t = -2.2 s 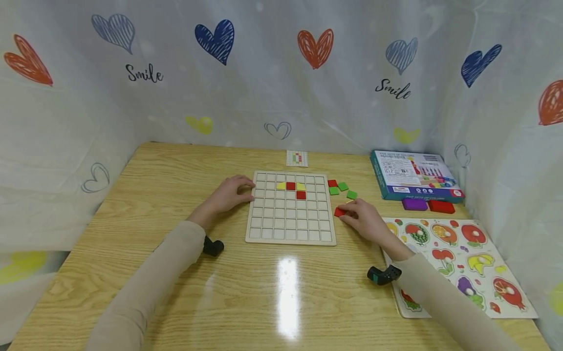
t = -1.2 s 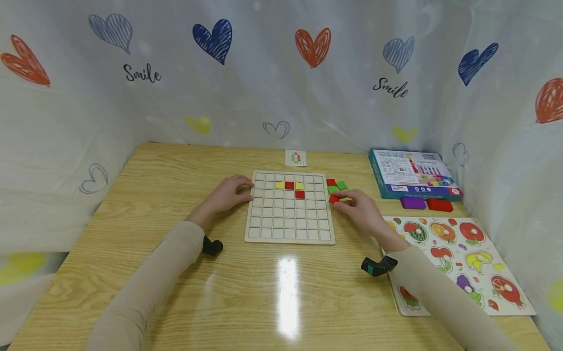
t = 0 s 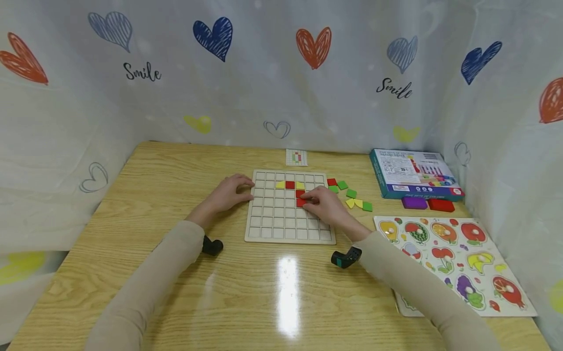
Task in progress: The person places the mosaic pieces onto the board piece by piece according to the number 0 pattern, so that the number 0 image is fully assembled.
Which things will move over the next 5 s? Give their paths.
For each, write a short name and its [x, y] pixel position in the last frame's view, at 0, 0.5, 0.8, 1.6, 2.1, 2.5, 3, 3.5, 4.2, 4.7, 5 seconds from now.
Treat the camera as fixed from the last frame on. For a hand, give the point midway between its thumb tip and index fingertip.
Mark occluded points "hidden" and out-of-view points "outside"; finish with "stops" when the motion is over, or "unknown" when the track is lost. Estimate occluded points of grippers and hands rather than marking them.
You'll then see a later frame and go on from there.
right hand: [300, 201] [299, 203] [300, 203] [307, 195] [324, 183] [325, 182] [335, 181] stops

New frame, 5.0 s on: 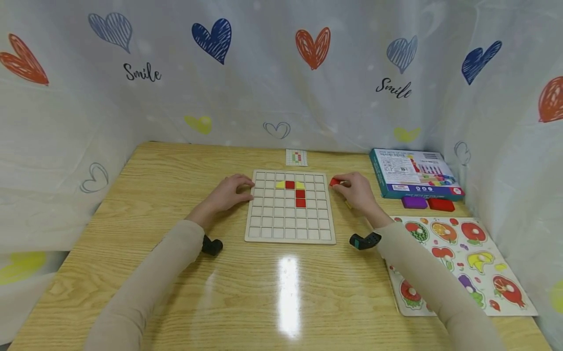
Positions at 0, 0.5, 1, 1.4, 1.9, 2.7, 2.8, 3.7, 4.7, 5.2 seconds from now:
red square tile: [335, 181] [327, 193] [319, 201] [312, 209] [305, 212] [301, 212] stops
right hand: [332, 183] [325, 193] [318, 202] [311, 208] [304, 210] [300, 212] [300, 212] [300, 211] [353, 202] [345, 202]

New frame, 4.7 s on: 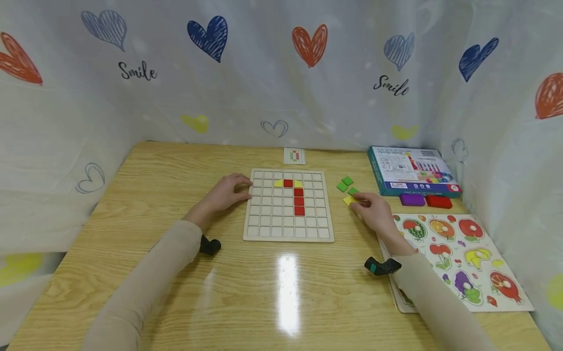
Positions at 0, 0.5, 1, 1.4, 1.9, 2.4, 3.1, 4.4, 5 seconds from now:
yellow quarter-circle tile: [348, 200] [345, 201] [340, 204] [339, 207] [338, 210] [338, 210] [338, 207] [299, 222] [298, 221]
right hand: [351, 200] [343, 201] [337, 204] [336, 207] [335, 210] [333, 212] [332, 208] [296, 222] [295, 221]

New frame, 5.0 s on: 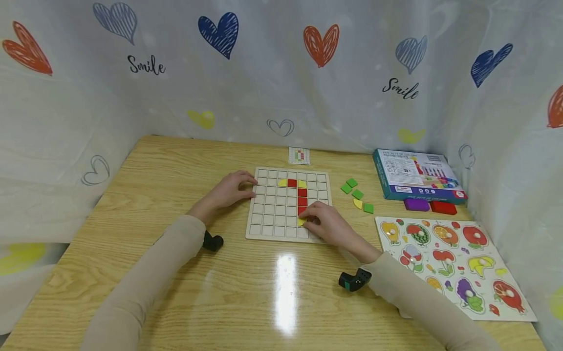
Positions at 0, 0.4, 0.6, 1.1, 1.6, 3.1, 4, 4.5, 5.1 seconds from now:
green square tile: [369, 208] [369, 208] [369, 208] [369, 208] hidden [365, 207] [351, 203] [320, 214] [297, 219]
right hand: [299, 221] [299, 222] [299, 222] [308, 217] [349, 204] [363, 208] [348, 203] [320, 214] [296, 220]

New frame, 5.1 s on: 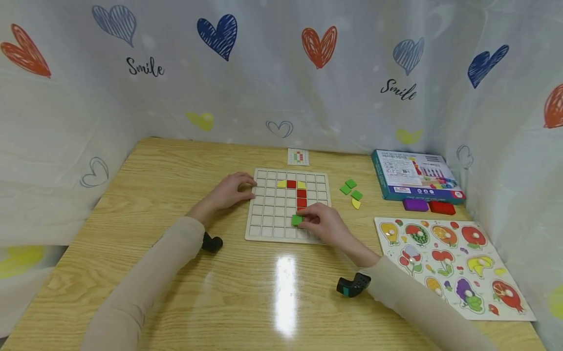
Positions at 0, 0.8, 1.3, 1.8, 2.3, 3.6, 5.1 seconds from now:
yellow quarter-circle tile: [356, 204] [356, 204] [356, 204] [356, 204] [356, 204] [357, 203] [337, 202]
right hand: [296, 221] [289, 222] [290, 220] [334, 202] [362, 199] [357, 205] [334, 204]

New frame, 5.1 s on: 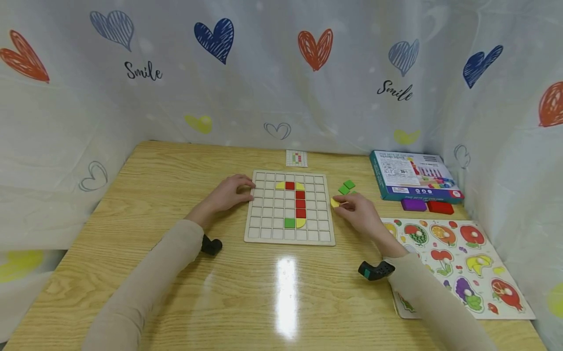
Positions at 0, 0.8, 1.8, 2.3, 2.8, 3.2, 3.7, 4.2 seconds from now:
yellow quarter-circle tile: [335, 203] [303, 208] [282, 220] stops
right hand: [333, 205] [300, 210] [278, 222] [275, 223] [275, 223] [276, 223] [287, 214] [335, 198]

